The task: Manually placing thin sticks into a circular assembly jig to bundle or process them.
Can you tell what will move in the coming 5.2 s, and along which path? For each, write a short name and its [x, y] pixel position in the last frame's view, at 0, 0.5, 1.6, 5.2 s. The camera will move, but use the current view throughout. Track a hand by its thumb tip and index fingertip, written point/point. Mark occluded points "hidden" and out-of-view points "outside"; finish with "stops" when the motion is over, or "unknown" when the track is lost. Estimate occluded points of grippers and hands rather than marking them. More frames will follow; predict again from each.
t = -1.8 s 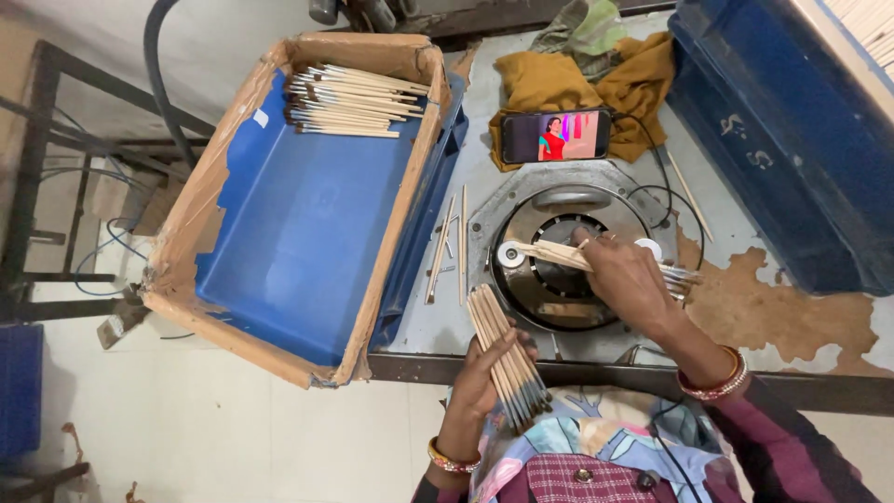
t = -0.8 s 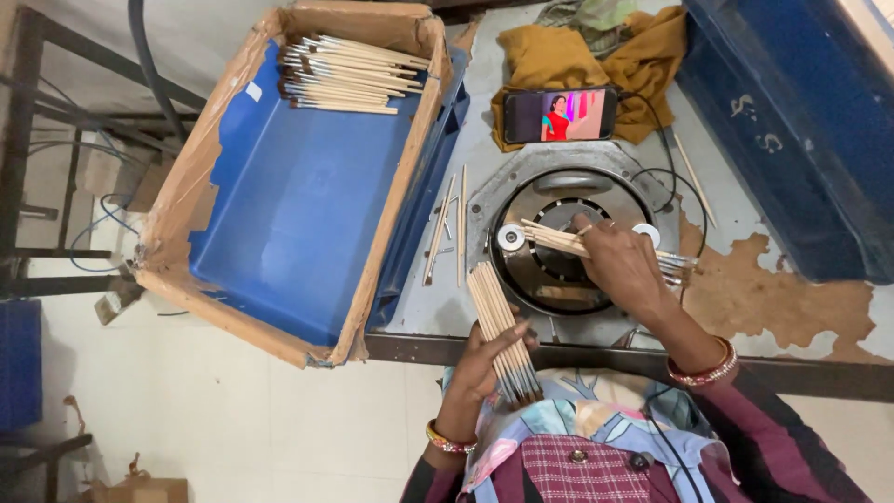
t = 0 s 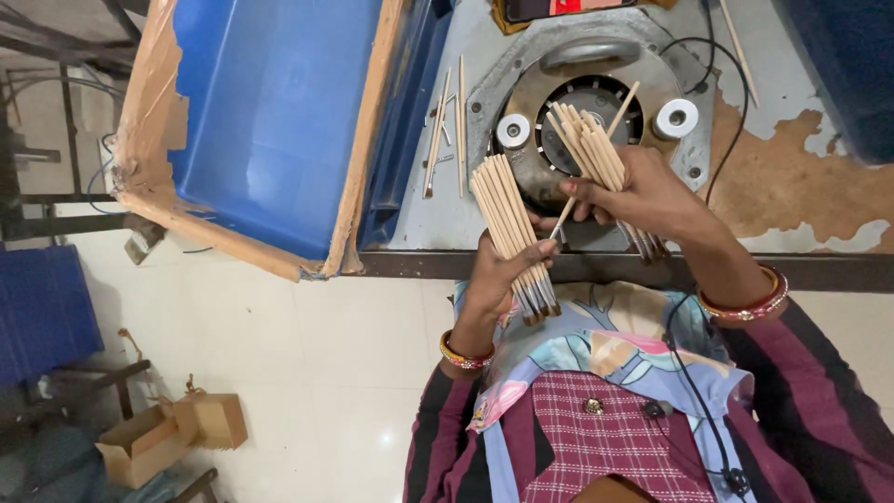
bundle of wooden paintbrushes: [513, 235] [513, 236] [484, 228] hidden
small bundle of wooden paintbrushes: [606, 175] [599, 184] outside hidden
large bundle of wooden paintbrushes: outside outside outside [196, 166]
left hand: [545, 243]/[536, 222] [545, 246]/[529, 224] [510, 219]/[499, 192] [130, 134]/[116, 130]
right hand: [566, 187]/[580, 190] [559, 194]/[571, 202] outside outside

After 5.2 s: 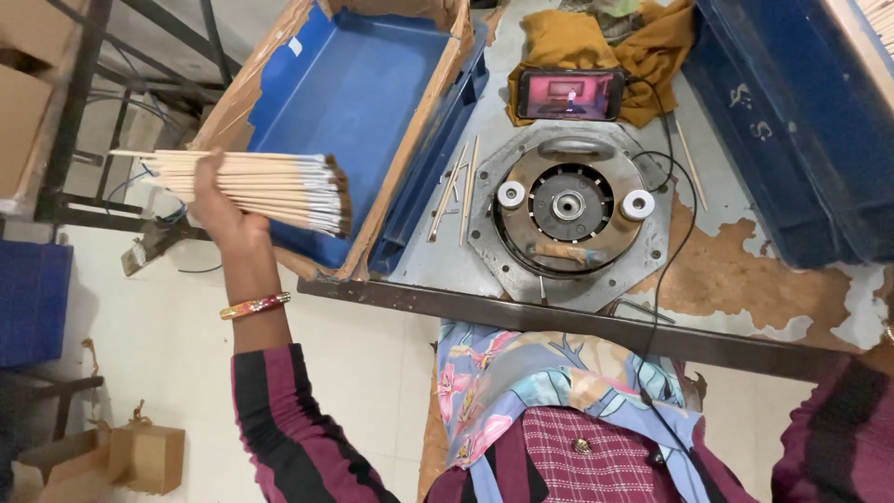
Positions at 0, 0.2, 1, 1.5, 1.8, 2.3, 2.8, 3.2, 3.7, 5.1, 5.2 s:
large bundle of wooden paintbrushes: [249, 187] [225, 169] [504, 321] [486, 302] [480, 318] [487, 312] [476, 305] [485, 319] [483, 325] [496, 312] [494, 321]
small bundle of wooden paintbrushes: hidden hidden hidden [587, 220] [596, 208] [613, 216] [621, 211] [591, 214] [588, 212] [533, 285] [599, 253]
left hand: [214, 151]/[197, 147] [161, 122]/[166, 110] [512, 295]/[514, 262] [500, 280]/[495, 263] [481, 279]/[487, 269] [502, 286]/[491, 255] [483, 265]/[480, 256] [495, 290]/[490, 275] [497, 286]/[496, 275] [521, 302]/[512, 266] [519, 297]/[509, 264]
right hand: [835, 266]/[847, 246] [789, 259]/[805, 237] [498, 258]/[486, 232] [594, 207]/[596, 206] [605, 205]/[605, 211] [597, 237]/[586, 240] [631, 216]/[627, 206] [577, 225]/[574, 219] [600, 218]/[594, 202] [553, 283]/[546, 268] [575, 276]/[567, 262]

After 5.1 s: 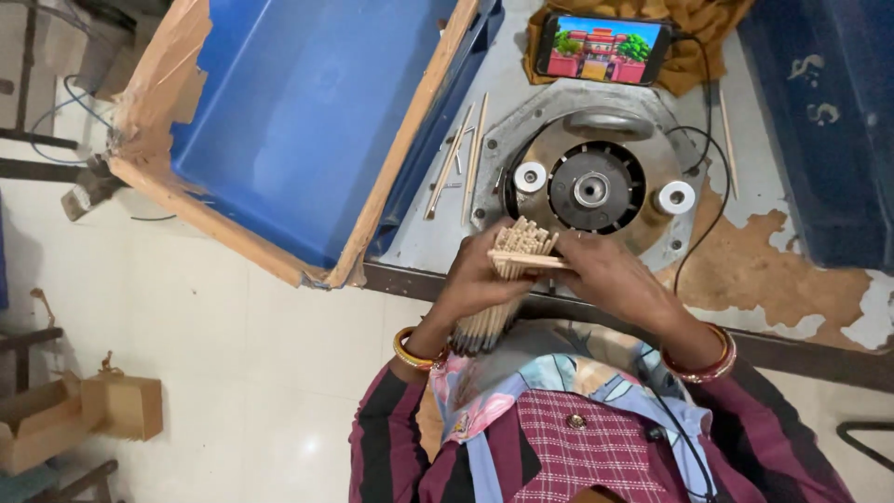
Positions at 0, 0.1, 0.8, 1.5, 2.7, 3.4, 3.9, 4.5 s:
large bundle of wooden paintbrushes: [503, 284] [500, 292] [510, 290] [491, 298] [503, 301] [503, 285] [493, 296] [485, 294]
small bundle of wooden paintbrushes: [552, 263] [636, 231] [565, 259] [622, 209] [619, 192] [655, 214] [617, 196] [617, 189]
left hand: [535, 279]/[527, 237] [532, 272]/[521, 231] [541, 284]/[539, 233] [509, 266]/[486, 228] [526, 258]/[514, 233] [532, 271]/[530, 240] [508, 260]/[488, 229] [504, 267]/[497, 236]
right hand: [574, 261]/[569, 244] [603, 257]/[596, 240] [573, 270]/[564, 238] [609, 216]/[591, 187] [647, 195]/[646, 185] [610, 246]/[615, 226] [611, 199]/[612, 178] [616, 196]/[621, 166]

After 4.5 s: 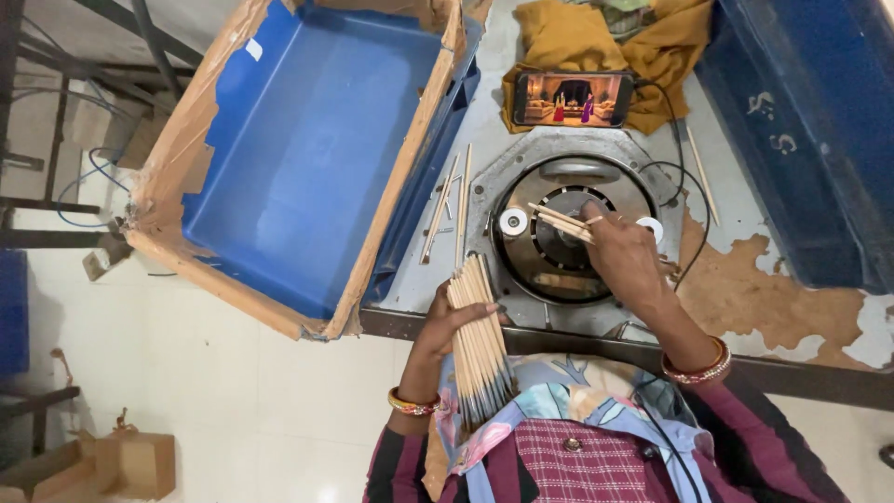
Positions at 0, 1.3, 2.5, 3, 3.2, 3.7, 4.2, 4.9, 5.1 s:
large bundle of wooden paintbrushes: [479, 340] [483, 332] [486, 339] [494, 328] [492, 349] [490, 323] [484, 346] stops
small bundle of wooden paintbrushes: [587, 232] [549, 293] [582, 237] [604, 257] [585, 242] [543, 297] [582, 246] stops
left hand: [493, 312]/[487, 284] [521, 319]/[511, 280] [493, 309]/[485, 287] [518, 310]/[507, 270] [500, 305]/[492, 284] [525, 316]/[514, 275] [497, 318]/[486, 288] stops
right hand: [588, 239]/[587, 212] [559, 314]/[549, 288] [581, 237]/[583, 224] [575, 286]/[576, 268] [587, 242]/[584, 227] [547, 310]/[541, 286] [586, 246]/[578, 227] [590, 245]/[583, 225] [581, 246]/[574, 225]

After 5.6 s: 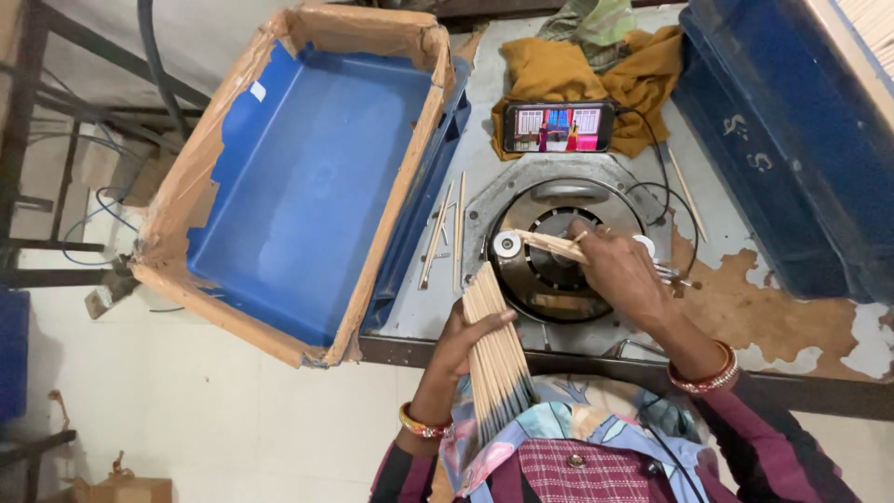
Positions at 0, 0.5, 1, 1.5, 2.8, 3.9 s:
large bundle of wooden paintbrushes: [496, 352] [492, 339] [481, 351] [487, 335] [484, 344] [490, 349]
small bundle of wooden paintbrushes: [584, 254] [532, 304] [578, 246] [607, 261] [585, 242] [582, 277]
left hand: [507, 321]/[498, 295] [523, 327]/[511, 289] [489, 319]/[486, 304] [510, 316]/[495, 287] [495, 317]/[489, 300] [504, 326]/[498, 298]
right hand: [590, 252]/[576, 228] [536, 306]/[529, 280] [575, 247]/[573, 229] [569, 283]/[566, 272] [579, 249]/[571, 229] [569, 291]/[562, 282]

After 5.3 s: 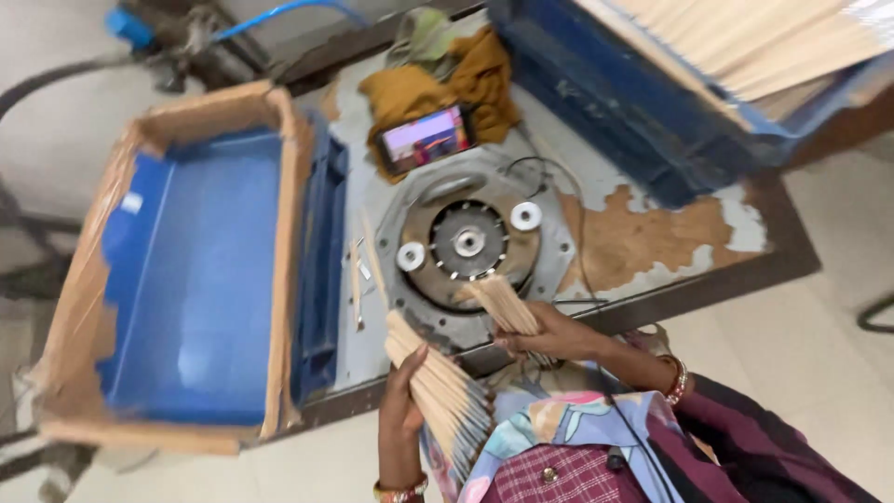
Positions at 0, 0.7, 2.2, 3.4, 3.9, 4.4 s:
large bundle of wooden paintbrushes: [440, 394] [427, 393] [439, 374] [442, 391] [431, 366] [442, 388]
small bundle of wooden paintbrushes: [511, 314] [676, 32] hidden hidden hidden hidden
small bundle of wooden paintbrushes: hidden hidden [457, 290] [478, 259] [452, 335] [474, 258]
left hand: [423, 350]/[429, 342] [415, 351]/[409, 339] [446, 355]/[426, 327] [424, 345]/[431, 335] [461, 352]/[438, 317] [431, 360]/[427, 347]
right hand: [501, 338]/[500, 327] [631, 73]/[624, 22] [467, 291]/[470, 289] [495, 261]/[485, 250] [467, 337]/[448, 310] [478, 256]/[467, 246]

